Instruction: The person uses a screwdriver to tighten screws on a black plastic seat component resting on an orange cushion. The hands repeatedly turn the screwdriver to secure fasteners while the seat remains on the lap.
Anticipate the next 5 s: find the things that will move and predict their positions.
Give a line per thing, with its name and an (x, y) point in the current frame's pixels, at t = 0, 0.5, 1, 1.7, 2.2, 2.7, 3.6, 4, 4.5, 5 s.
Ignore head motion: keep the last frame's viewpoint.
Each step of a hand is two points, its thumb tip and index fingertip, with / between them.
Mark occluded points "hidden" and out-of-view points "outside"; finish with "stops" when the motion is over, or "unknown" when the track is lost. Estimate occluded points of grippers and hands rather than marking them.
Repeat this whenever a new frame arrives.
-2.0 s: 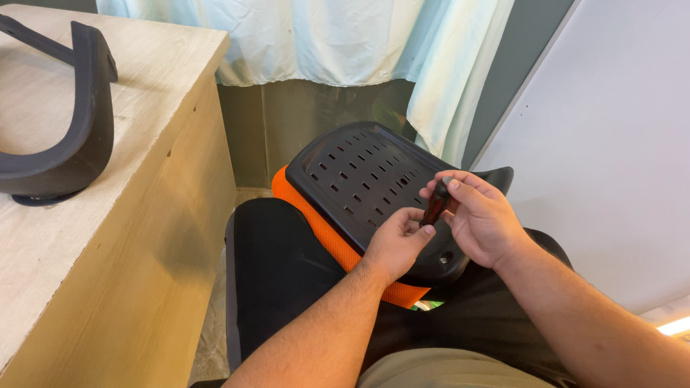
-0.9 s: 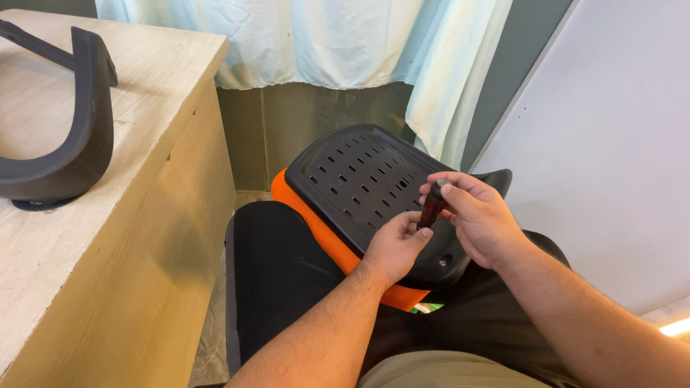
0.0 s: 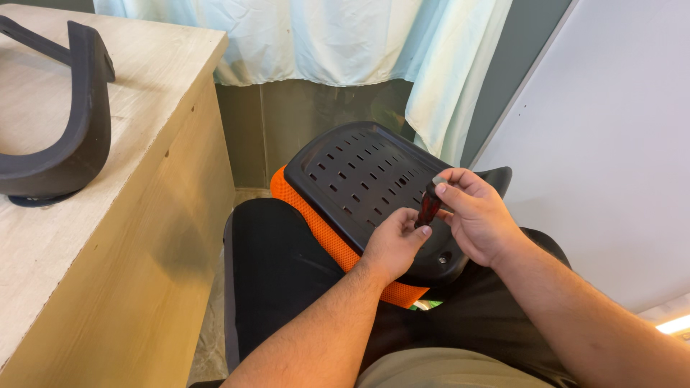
left hand: (428, 230)/(425, 224) (430, 232)/(425, 223) (426, 229)/(429, 223) (425, 250)/(420, 229) (403, 266)/(409, 257) (400, 263)/(410, 248) (401, 263)/(412, 240) (400, 268)/(415, 243) (406, 261)/(404, 242) (404, 263)/(414, 250)
right hand: (439, 180)/(434, 176) (444, 181)/(437, 176) (449, 186)/(429, 181) (438, 198)/(431, 180) (434, 201)/(429, 183) (435, 198)/(425, 176) (448, 191)/(440, 165) (444, 199)/(437, 172) stops

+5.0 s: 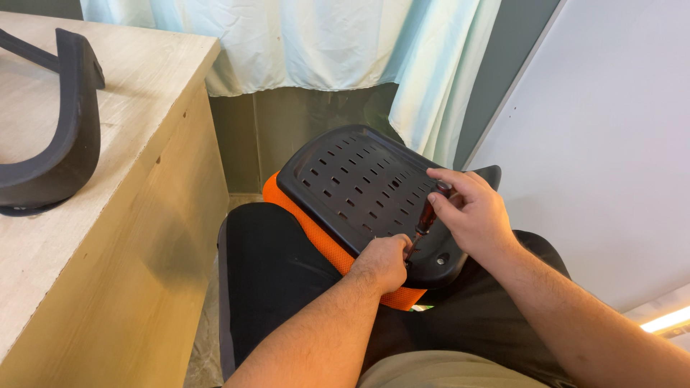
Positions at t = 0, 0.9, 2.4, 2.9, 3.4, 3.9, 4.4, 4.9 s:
left hand: (399, 265)/(409, 252) (432, 227)/(422, 213) (427, 222)/(424, 211) (428, 225)/(426, 213) (431, 230)/(423, 218) (435, 233)/(422, 216) (427, 229)/(420, 211) (428, 234)/(422, 219)
right hand: (436, 199)/(433, 178) (440, 194)/(424, 171) (446, 187)/(426, 188) (446, 190)/(428, 183) (440, 189)/(432, 189) (437, 192)/(427, 190) (442, 194)/(425, 189) (443, 196)/(426, 182)

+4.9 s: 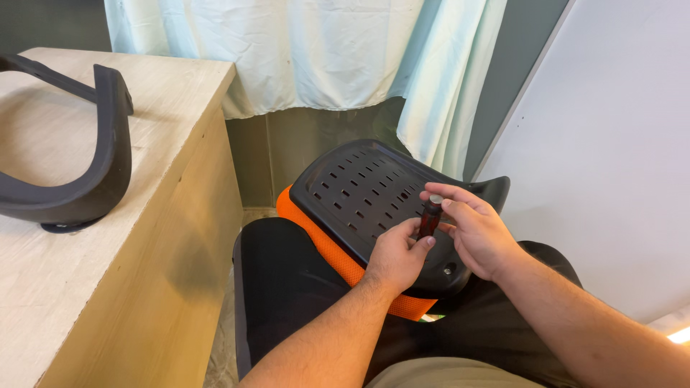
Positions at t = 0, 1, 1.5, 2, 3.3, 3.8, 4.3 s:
red-handled screwdriver: (429, 221) (431, 225) (428, 229) (427, 230) (466, 222) (462, 220) (463, 218)
left hand: (434, 241)/(429, 227) (430, 244)/(425, 236) (421, 270)/(414, 269) (419, 263)/(411, 270) (441, 294)/(422, 267) stops
right hand: (448, 204)/(432, 190) (429, 215)/(432, 203) (430, 216)/(430, 194) (428, 222)/(425, 204) (477, 207)/(485, 175) (472, 207)/(479, 173) (473, 206)/(480, 173)

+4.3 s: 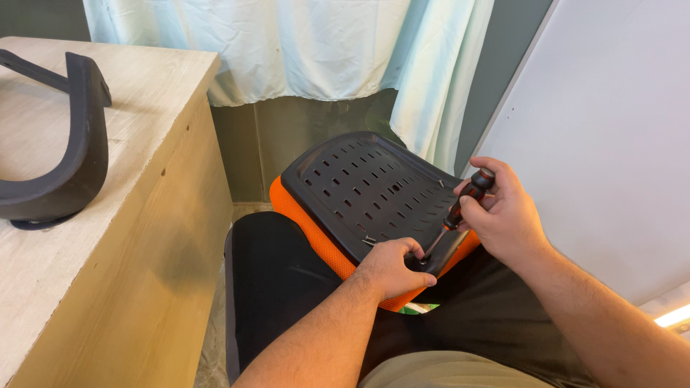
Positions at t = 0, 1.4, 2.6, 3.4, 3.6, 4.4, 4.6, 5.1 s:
left hand: (433, 286)/(420, 259) (433, 289)/(419, 262) (441, 291)/(421, 252) (435, 270)/(423, 243) (430, 254)/(430, 250) (439, 273)/(422, 257) (440, 273)/(422, 258) (436, 269)/(423, 260)
right hand: (466, 198)/(473, 164) (473, 200)/(454, 174) (474, 182)/(467, 167) (468, 176)/(458, 162) (475, 181)/(458, 163) (466, 184)/(453, 170) (467, 183)/(454, 168) (471, 181)/(451, 168)

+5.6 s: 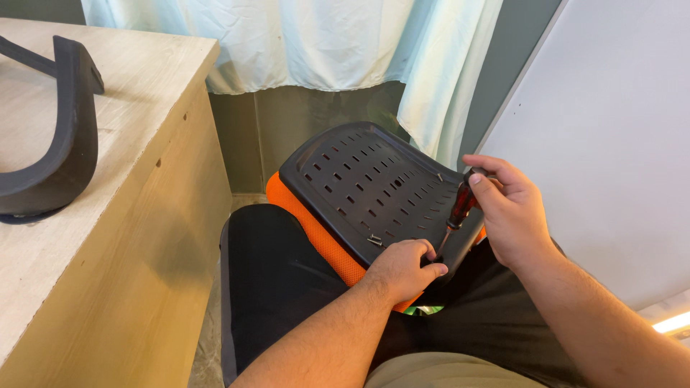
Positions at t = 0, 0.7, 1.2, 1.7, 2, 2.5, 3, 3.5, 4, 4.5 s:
left hand: (444, 273)/(429, 259) (460, 224)/(458, 204) (466, 216)/(462, 202) (465, 219)/(464, 203) (463, 220)/(458, 207) (462, 222)/(454, 209) (462, 219)/(460, 209) (462, 220)/(456, 208) (434, 285)/(426, 242) (431, 277)/(416, 253)
right hand: (475, 176)/(465, 161) (477, 175)/(467, 162) (495, 170)/(483, 153) (493, 174)/(482, 154) (504, 172)/(483, 157) (486, 174)/(475, 159) (490, 171)/(479, 156) (485, 176)/(469, 158) (488, 179)/(467, 165) (495, 181)/(475, 161)

